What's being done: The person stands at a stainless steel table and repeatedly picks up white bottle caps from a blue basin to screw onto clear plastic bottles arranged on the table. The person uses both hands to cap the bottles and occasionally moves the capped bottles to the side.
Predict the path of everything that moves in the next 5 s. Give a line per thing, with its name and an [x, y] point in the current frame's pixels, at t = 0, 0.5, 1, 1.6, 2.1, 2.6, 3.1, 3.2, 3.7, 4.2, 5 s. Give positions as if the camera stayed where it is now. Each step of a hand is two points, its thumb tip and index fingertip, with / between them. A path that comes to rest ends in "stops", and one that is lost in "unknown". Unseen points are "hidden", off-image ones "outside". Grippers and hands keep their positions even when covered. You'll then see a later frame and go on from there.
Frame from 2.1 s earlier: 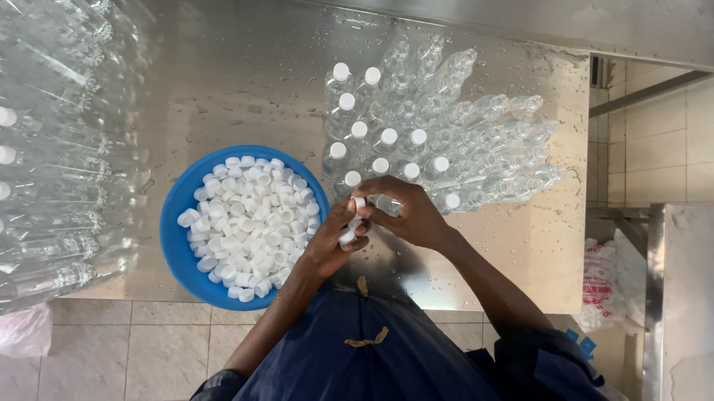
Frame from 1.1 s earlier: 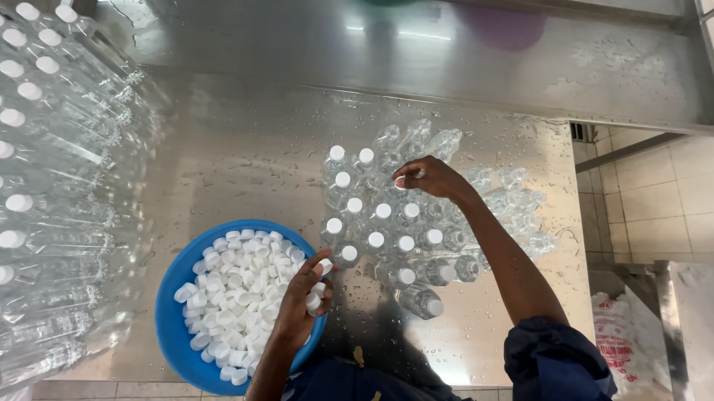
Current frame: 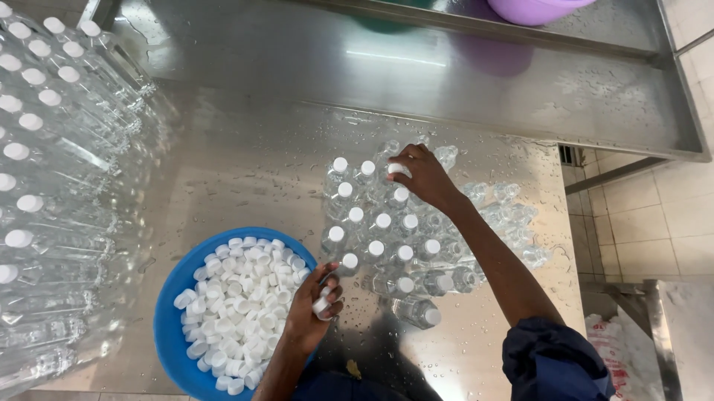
white bottle cap: hidden hidden [333, 270] [394, 147] stops
white bottle cap: hidden hidden hidden hidden hidden [326, 281] [378, 299] [390, 290] [435, 220] stops
white bottle cap: hidden hidden hidden hidden hidden hidden hidden hidden [305, 312] [305, 298] [364, 284]
handful of white bottle caps: [324, 303] [300, 300] [323, 297] [313, 302] [300, 304] [314, 313] [353, 328] [353, 329] hidden hidden hidden
left hand: [320, 268]/[335, 266] [306, 281]/[307, 262] [320, 259]/[339, 250] [290, 261]/[325, 270] [306, 286]/[299, 273] [312, 277]/[330, 269] [366, 288]/[372, 274] [363, 286]/[375, 274] [299, 314]/[293, 278] [296, 290]/[296, 281] [352, 292]/[347, 274]
right hand: [388, 176]/[388, 162] [389, 169]/[388, 169] [376, 198]/[374, 185] [394, 154]/[388, 140] [386, 144]/[383, 144] [389, 146]/[387, 132] [381, 314]/[372, 287] [391, 309]/[384, 281] [428, 231]/[428, 214] [428, 219]/[426, 214] [366, 296]/[361, 274]

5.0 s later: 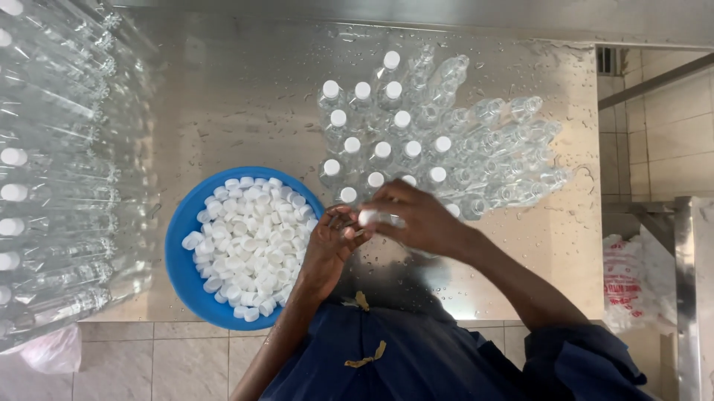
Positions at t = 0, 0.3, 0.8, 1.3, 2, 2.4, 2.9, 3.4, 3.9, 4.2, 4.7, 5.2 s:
white bottle cap: [367, 218] [440, 112] [438, 106] [442, 108] [435, 112] stops
white bottle cap: hidden hidden hidden hidden hidden [284, 220] [429, 81] [426, 81] stops
white bottle cap: hidden hidden hidden hidden hidden hidden hidden hidden hidden hidden [302, 216] [433, 48]
handful of white bottle caps: hidden hidden hidden hidden [246, 248] [278, 260] [255, 248] [273, 231] [280, 224] [283, 222] [276, 223] [267, 234]
left hand: [353, 227]/[348, 209] [268, 218]/[260, 210] [229, 229]/[206, 221] [241, 222]/[217, 208] [234, 226]/[247, 214] [271, 237]/[292, 219] [246, 227]/[260, 211] [268, 206]/[276, 197] [270, 201]/[278, 190] [264, 203]/[268, 185] [255, 208]/[255, 190] [247, 221]/[250, 210]
right hand: [369, 230]/[362, 208] [435, 116]/[435, 102] [433, 103]/[435, 99] [439, 103]/[442, 100] [311, 235]/[305, 220] [286, 229]/[280, 208] [422, 86]/[425, 71] [425, 77]/[421, 74] [421, 81]/[425, 68] [317, 237]/[313, 215] [303, 222]/[298, 204] [427, 49]/[427, 40]

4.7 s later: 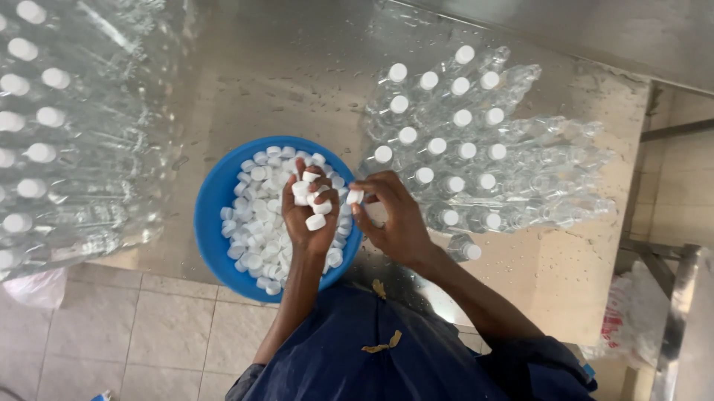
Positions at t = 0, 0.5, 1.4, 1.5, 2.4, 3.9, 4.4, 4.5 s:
white bottle cap: [355, 197] [507, 48] stops
handful of white bottle caps: [311, 197] [300, 207] [338, 205] [339, 208] [329, 245] [380, 264] [360, 254] [356, 253]
left hand: [293, 179]/[297, 160] [282, 190]/[287, 179] [325, 181]/[331, 180] [328, 183]/[339, 177] [313, 221]/[328, 217] [381, 229]/[402, 231] [367, 243]/[378, 215] [363, 242]/[373, 214]
right hand: [352, 204]/[350, 184] [500, 48]/[500, 39] [480, 73]/[489, 48] [409, 199]/[404, 176] [509, 213]/[521, 202] [391, 260]/[391, 246] [502, 189]/[507, 175] [502, 187]/[506, 173]

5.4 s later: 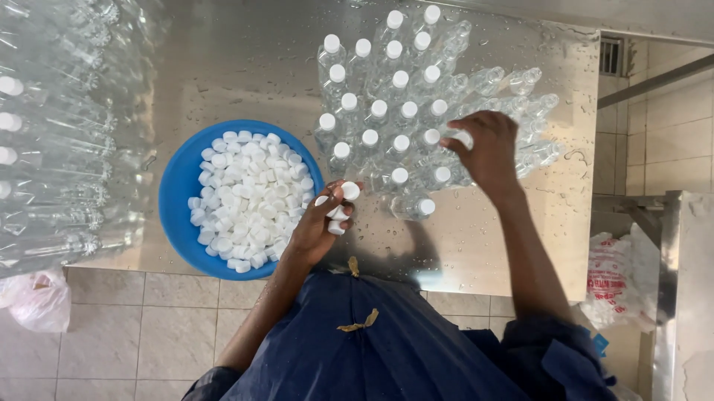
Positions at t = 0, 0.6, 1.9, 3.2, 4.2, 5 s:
white bottle cap: [350, 190] [459, 120] hidden [468, 112] stops
white bottle cap: hidden hidden [330, 192] [463, 86] hidden [463, 82]
white bottle cap: hidden hidden hidden hidden [436, 62] [450, 58]
handful of white bottle caps: [336, 214] [318, 220] [334, 218] [280, 191] [318, 197] [309, 190]
left hand: [341, 186]/[348, 183] [311, 186]/[320, 205] [315, 175]/[366, 194] [262, 168]/[287, 174] [328, 181]/[325, 158] [306, 163]/[318, 159]
right hand: [440, 140]/[450, 124] [454, 130]/[449, 111] [427, 138]/[425, 111] [455, 82]/[456, 79] [430, 72]/[432, 45] [451, 53]/[446, 52]

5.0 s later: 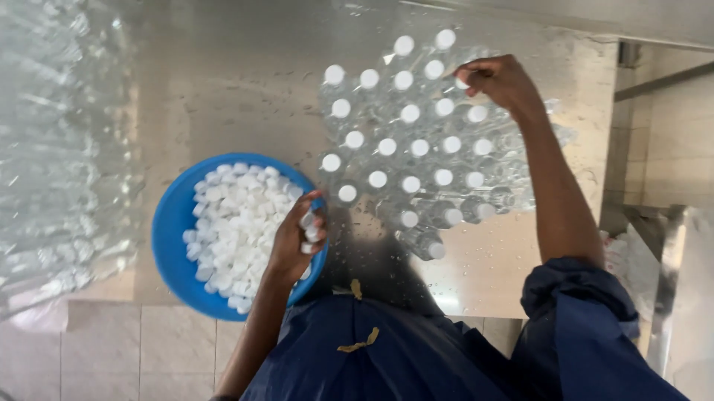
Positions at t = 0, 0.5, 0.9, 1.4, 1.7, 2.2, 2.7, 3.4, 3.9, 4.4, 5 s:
white bottle cap: hidden [342, 235] [344, 235] [483, 53] stops
white bottle cap: hidden hidden hidden hidden hidden hidden [354, 254] [516, 200] [508, 199] hidden hidden
white bottle cap: hidden hidden hidden hidden hidden hidden hidden [379, 301] [307, 316] [383, 276] [502, 188]
handful of white bottle caps: [310, 231] [337, 257] [340, 257] [277, 235] [268, 225] [273, 226] [344, 260] hidden hidden hidden hidden
left hand: [307, 203]/[319, 195] [318, 205]/[365, 198] [321, 205]/[354, 196] [266, 212]/[272, 204] [265, 215]/[264, 206] [271, 219]/[272, 205] [349, 254]/[363, 226] [382, 290]/[389, 268] [309, 313]/[307, 289] [381, 284]/[378, 243] [350, 266]/[349, 226]
right hand: [463, 77]/[457, 73] [377, 206]/[369, 189] [351, 237]/[345, 228] [473, 58]/[477, 41] [477, 47]/[474, 51] [474, 54]/[472, 51] [411, 227]/[403, 190] [503, 200]/[509, 182] [507, 190]/[498, 181] [513, 201]/[531, 185] [496, 194]/[501, 168]

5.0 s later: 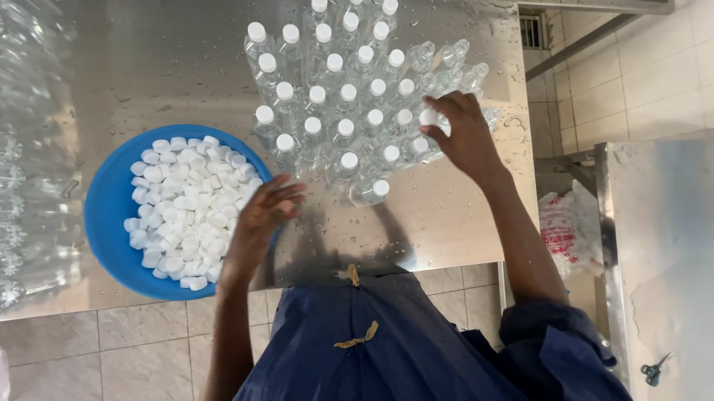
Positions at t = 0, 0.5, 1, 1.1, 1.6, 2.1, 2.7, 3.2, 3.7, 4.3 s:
white bottle cap: hidden hidden hidden hidden hidden [331, 207] [433, 94] [431, 72] [425, 77] [433, 63]
white bottle cap: hidden hidden hidden hidden [230, 188] [314, 186] [286, 181] [270, 176] [312, 165] [363, 164]
left hand: [291, 203]/[289, 172] [182, 215]/[155, 204] [216, 185]/[194, 173] [212, 185]/[197, 174] [206, 175]/[230, 165] [295, 177]/[317, 165] [266, 174]/[280, 167] [252, 169]/[265, 164] [297, 161]/[311, 152] [344, 161]/[358, 172]
right hand: [425, 126]/[424, 100] [424, 104]/[423, 102] [423, 109]/[420, 107] [423, 106]/[421, 104] [340, 181]/[331, 154] [319, 226]/[314, 203] [434, 108]/[426, 97] [424, 81]/[417, 77] [419, 82]/[415, 80] [364, 174]/[357, 153]

